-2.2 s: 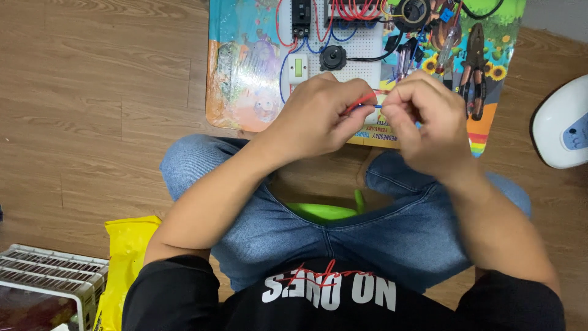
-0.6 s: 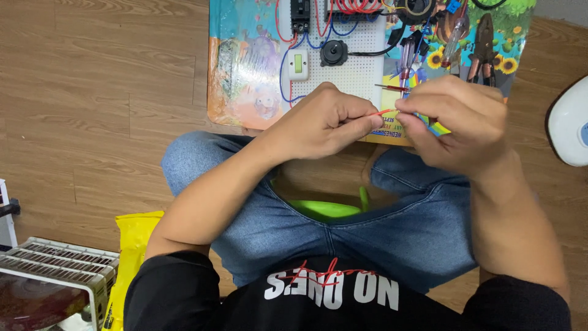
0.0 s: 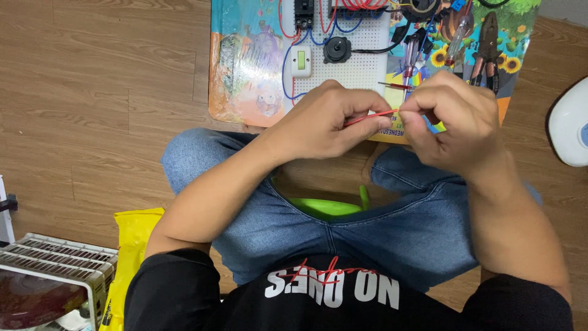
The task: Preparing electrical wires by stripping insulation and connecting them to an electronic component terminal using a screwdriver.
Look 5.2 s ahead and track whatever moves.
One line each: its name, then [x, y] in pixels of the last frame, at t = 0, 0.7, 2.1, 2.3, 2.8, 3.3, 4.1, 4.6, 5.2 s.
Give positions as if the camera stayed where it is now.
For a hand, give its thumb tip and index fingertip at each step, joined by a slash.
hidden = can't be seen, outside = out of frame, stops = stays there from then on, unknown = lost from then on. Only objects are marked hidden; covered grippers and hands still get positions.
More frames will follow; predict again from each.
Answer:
white lamp socket with red and blue leads: [356, 120] [370, 119] [378, 146] [320, 192] [328, 202] [330, 198] [386, 144] [389, 154] [392, 163]
left hand: [388, 122]/[384, 129] [383, 124]/[373, 131] [374, 155]/[371, 161] [379, 154]/[385, 176] [375, 175]/[379, 200] [385, 172]/[381, 199] [382, 149]/[369, 170] [384, 161]/[371, 177] [385, 169]/[374, 181]
right hand: [407, 105]/[412, 111] [407, 120]/[403, 116] [393, 131]/[390, 139] [422, 145]/[413, 118] [423, 162]/[413, 149] [407, 153]/[400, 154] [410, 133]/[410, 128] [401, 145]/[402, 148] [390, 112]/[384, 109]

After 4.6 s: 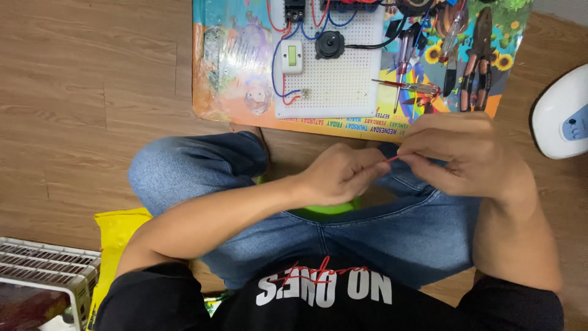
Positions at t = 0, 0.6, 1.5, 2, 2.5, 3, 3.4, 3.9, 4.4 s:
white lamp socket with red and blue leads: [390, 160] [391, 168] [390, 180] [390, 171] [352, 170] [384, 133] [385, 133] [374, 133] [367, 134]
left hand: [385, 167]/[370, 182] [385, 175]/[373, 186] [383, 178]/[389, 191] [384, 176]/[372, 188] [370, 122]/[391, 118] [389, 110]/[386, 73] [389, 103]/[383, 89] [391, 96]/[382, 87] [388, 94]/[386, 80]
right hand: [403, 151]/[403, 154] [390, 114]/[384, 111] [374, 133]/[358, 109] [391, 137]/[368, 110] [393, 99]/[402, 114] [375, 129]/[379, 96] [381, 115]/[377, 108] [381, 107]/[375, 109] [378, 107]/[378, 111]

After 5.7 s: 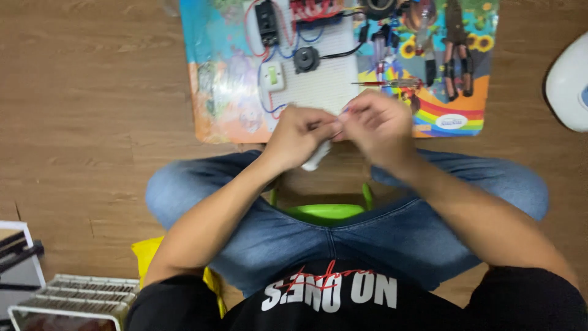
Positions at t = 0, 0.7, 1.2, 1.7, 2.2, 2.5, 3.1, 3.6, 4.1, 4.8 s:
white lamp socket with red and blue leads: [317, 155] [314, 148] [309, 139] [325, 120] [334, 127] [334, 129] [332, 130] [327, 133] stops
short blue wire piece: hidden hidden hidden [401, 47] [348, 86] [344, 90] [342, 93] [338, 95] [334, 91] [336, 97]
left hand: [336, 125]/[342, 123] [333, 110]/[336, 111] [311, 102]/[325, 101] [323, 86]/[328, 83] [340, 93]/[339, 84] [338, 97]/[339, 86] [338, 100]/[337, 88] [336, 100]/[337, 92] [334, 94]/[332, 94] [338, 101]/[336, 104]
right hand: [342, 116]/[347, 113] [391, 38]/[401, 50] [397, 35]/[409, 40] [405, 66]/[395, 66] [350, 110]/[350, 105] [348, 111]/[348, 109] [345, 111]/[346, 111] [344, 114]/[343, 114] [341, 118]/[343, 114] [348, 115]/[347, 115]

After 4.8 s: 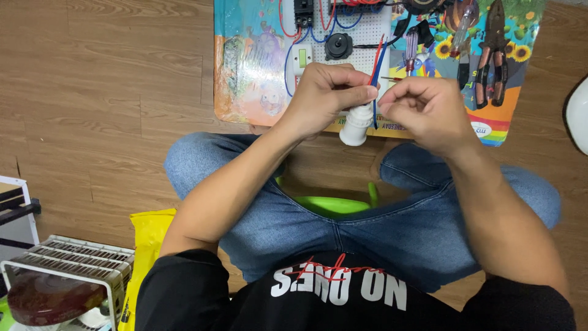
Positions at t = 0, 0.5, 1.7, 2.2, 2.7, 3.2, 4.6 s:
white lamp socket with red and blue leads: [356, 124] [359, 141] [360, 136] [357, 121] [352, 125] [356, 138] [359, 122]
short blue wire piece: [375, 86] [387, 112] [381, 100] [371, 83] [371, 88] [382, 109] [371, 83]
left hand: [376, 91]/[372, 94] [385, 119]/[384, 118] [380, 109]/[378, 107] [371, 85]/[369, 86] [375, 92]/[370, 93] [383, 115]/[380, 115] [372, 88]/[369, 86]
right hand: [381, 108]/[380, 108] [402, 85]/[406, 75] [388, 90]/[388, 93] [383, 94]/[380, 93] [386, 85]/[387, 82] [391, 81]/[400, 72] [387, 85]/[386, 88]

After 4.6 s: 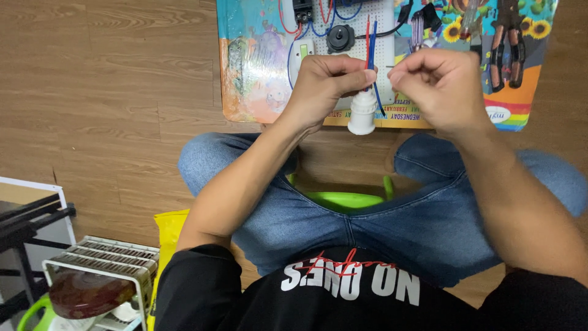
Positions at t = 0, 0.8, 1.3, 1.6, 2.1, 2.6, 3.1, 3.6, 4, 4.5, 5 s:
white lamp socket with red and blue leads: [363, 112] [360, 108] [361, 103] [357, 103] [356, 109] [379, 109] [402, 83] [389, 89] [389, 105] [393, 120] [394, 112]
clear tester screwdriver with red cap: [391, 66] [391, 66] [391, 66] [391, 66] [391, 66] [391, 66] [391, 66] [391, 66] [391, 66] [404, 69] [409, 64]
left hand: [374, 76]/[371, 75] [372, 75]/[374, 66] [371, 71]/[372, 63] [365, 66]/[365, 60] [370, 74]/[368, 69] [384, 77]/[383, 71] [382, 116]/[383, 104] [371, 95]/[366, 84] [367, 89]/[366, 88] [373, 102]/[370, 103] [372, 99]/[369, 102]
right hand: [390, 72]/[390, 75] [383, 89]/[380, 88] [396, 76]/[392, 76] [441, 37]/[457, 52] [405, 35]/[405, 40] [389, 61]/[391, 54] [378, 88]/[390, 69] [374, 94]/[374, 81] [443, 45]/[445, 49] [431, 66]/[431, 56] [439, 57]/[444, 44]

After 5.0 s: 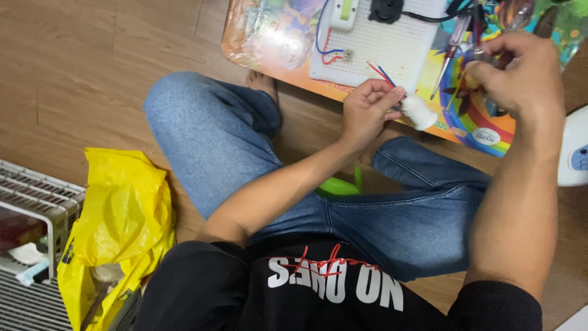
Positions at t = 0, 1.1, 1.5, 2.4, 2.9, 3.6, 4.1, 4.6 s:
white lamp socket with red and blue leads: [418, 111] [428, 89] [411, 82] [416, 68] [389, 71] [402, 70] hidden hidden
clear tester screwdriver with red cap: [471, 66] [471, 48] [417, 47] [430, 20] [378, 28] [363, 40] [364, 45] [353, 48]
left hand: [401, 91]/[395, 93] [394, 74]/[392, 79] [390, 72]/[391, 74] [387, 67]/[389, 73] [386, 63]/[389, 72] [384, 66]/[387, 67] [377, 65]/[383, 82] [379, 68]/[384, 80]
right hand: [473, 68]/[481, 57] [464, 35]/[471, 33] [423, 61]/[429, 60] [431, 39]/[424, 35] [388, 43]/[401, 23] [378, 52]/[375, 23] [363, 53]/[358, 32] [362, 54]/[358, 33]

